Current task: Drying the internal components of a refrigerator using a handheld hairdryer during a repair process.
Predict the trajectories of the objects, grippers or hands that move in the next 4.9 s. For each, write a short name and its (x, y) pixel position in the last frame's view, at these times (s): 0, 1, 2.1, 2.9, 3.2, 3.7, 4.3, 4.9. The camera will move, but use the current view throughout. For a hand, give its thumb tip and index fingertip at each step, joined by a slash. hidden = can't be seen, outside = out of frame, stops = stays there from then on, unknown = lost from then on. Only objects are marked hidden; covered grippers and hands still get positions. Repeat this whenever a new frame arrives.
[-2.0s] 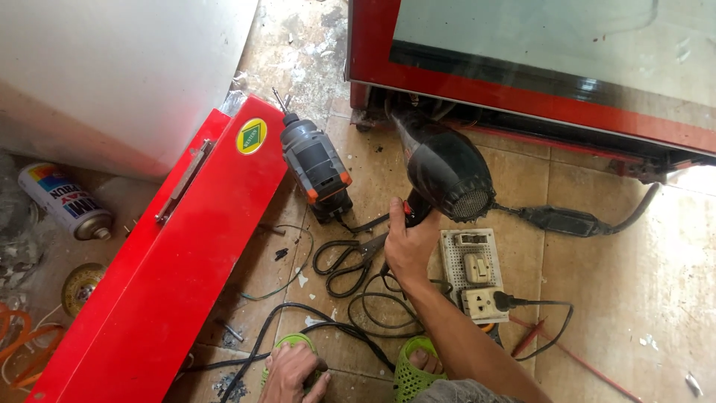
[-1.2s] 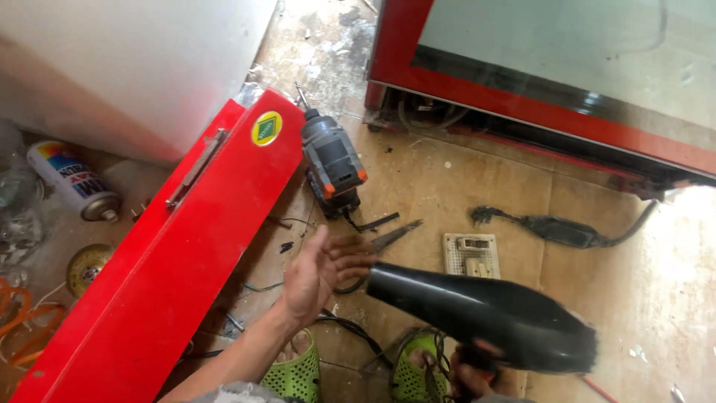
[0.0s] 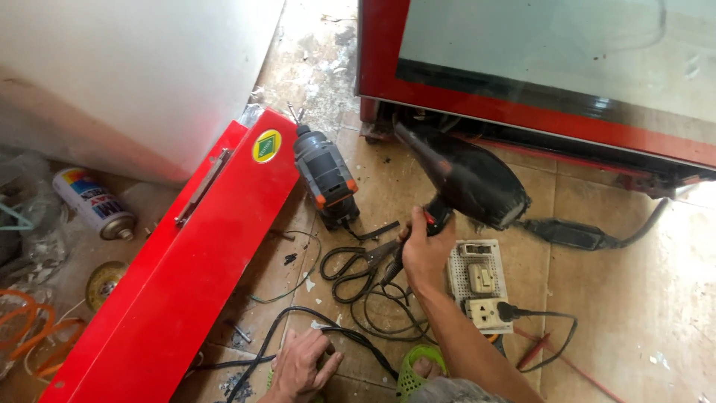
black hairdryer: (468, 177) (494, 191) (475, 191) (496, 193) (503, 194) (517, 203) (542, 198) (543, 194)
left hand: (339, 354)/(326, 358) (335, 352)/(323, 356) (329, 359)/(316, 352) (319, 350)/(320, 347) (313, 348)/(317, 341) (333, 358)/(327, 356) (331, 359)/(329, 352) (332, 356)/(329, 350)
right hand: (416, 210)/(422, 212) (434, 214)/(442, 213) (423, 216)/(428, 223) (443, 209)/(447, 210) (447, 206)/(446, 206) (454, 214)/(458, 214) (479, 205)/(482, 209) (478, 199)/(482, 205)

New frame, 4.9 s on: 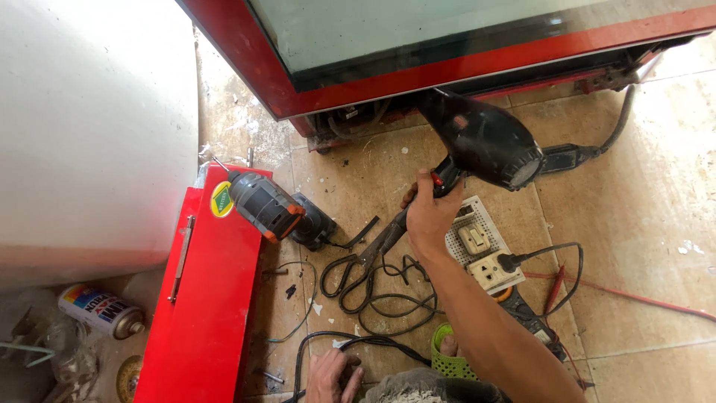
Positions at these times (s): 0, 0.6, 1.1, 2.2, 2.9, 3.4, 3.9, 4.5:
black hairdryer: (481, 139) (479, 160) (461, 150) (480, 142) (487, 140) (475, 141) (474, 142) (494, 140)
right hand: (422, 171)/(430, 175) (418, 195)/(422, 199) (412, 188)/(416, 191) (422, 176)/(428, 177) (425, 174)/(433, 176) (421, 180)/(427, 180) (422, 179)/(428, 179) (432, 174)/(438, 177)

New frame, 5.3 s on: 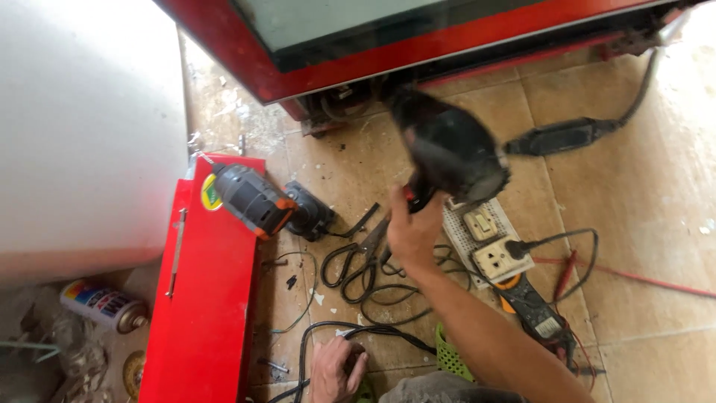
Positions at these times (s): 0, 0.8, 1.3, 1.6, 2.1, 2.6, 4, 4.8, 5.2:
black hairdryer: (447, 148) (425, 153) (413, 151) (392, 163) (359, 173) (354, 165) (372, 163) (379, 166) (418, 162)
left hand: (365, 356)/(360, 355) (364, 357)/(358, 360) (361, 361)/(356, 363) (365, 360)/(359, 361) (367, 361)/(361, 362) (368, 352)/(363, 357) (369, 360)/(367, 364) (362, 374)/(362, 370) (363, 377)/(361, 373)
right hand: (397, 189)/(414, 178) (378, 199)/(398, 186) (370, 197)/(386, 189) (361, 208)/(370, 208) (340, 216)/(346, 211) (334, 210)/(342, 203) (344, 204)/(350, 198) (351, 208)/(355, 211) (368, 201)/(382, 193)

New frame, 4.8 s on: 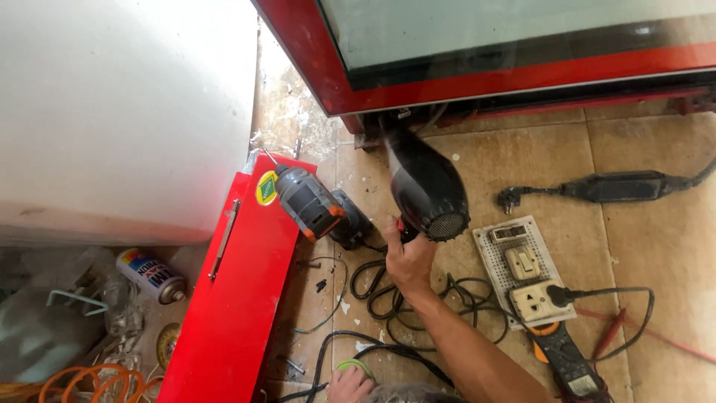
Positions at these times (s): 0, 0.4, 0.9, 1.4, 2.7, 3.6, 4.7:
black hairdryer: (425, 186) (465, 188) (482, 183) (492, 176) (503, 181) (584, 198) (509, 243)
left hand: (370, 387)/(371, 384) (370, 391)/(369, 386) (374, 392)/(375, 391) (371, 385)/(368, 382) (370, 385)/(365, 387) (454, 188)/(454, 187) (406, 175)/(420, 140)
right hand: (390, 222)/(394, 226) (408, 219)/(423, 213) (415, 219)/(427, 210) (430, 213)/(440, 213) (443, 211)/(449, 210) (512, 228)/(520, 244) (450, 261)/(457, 253)

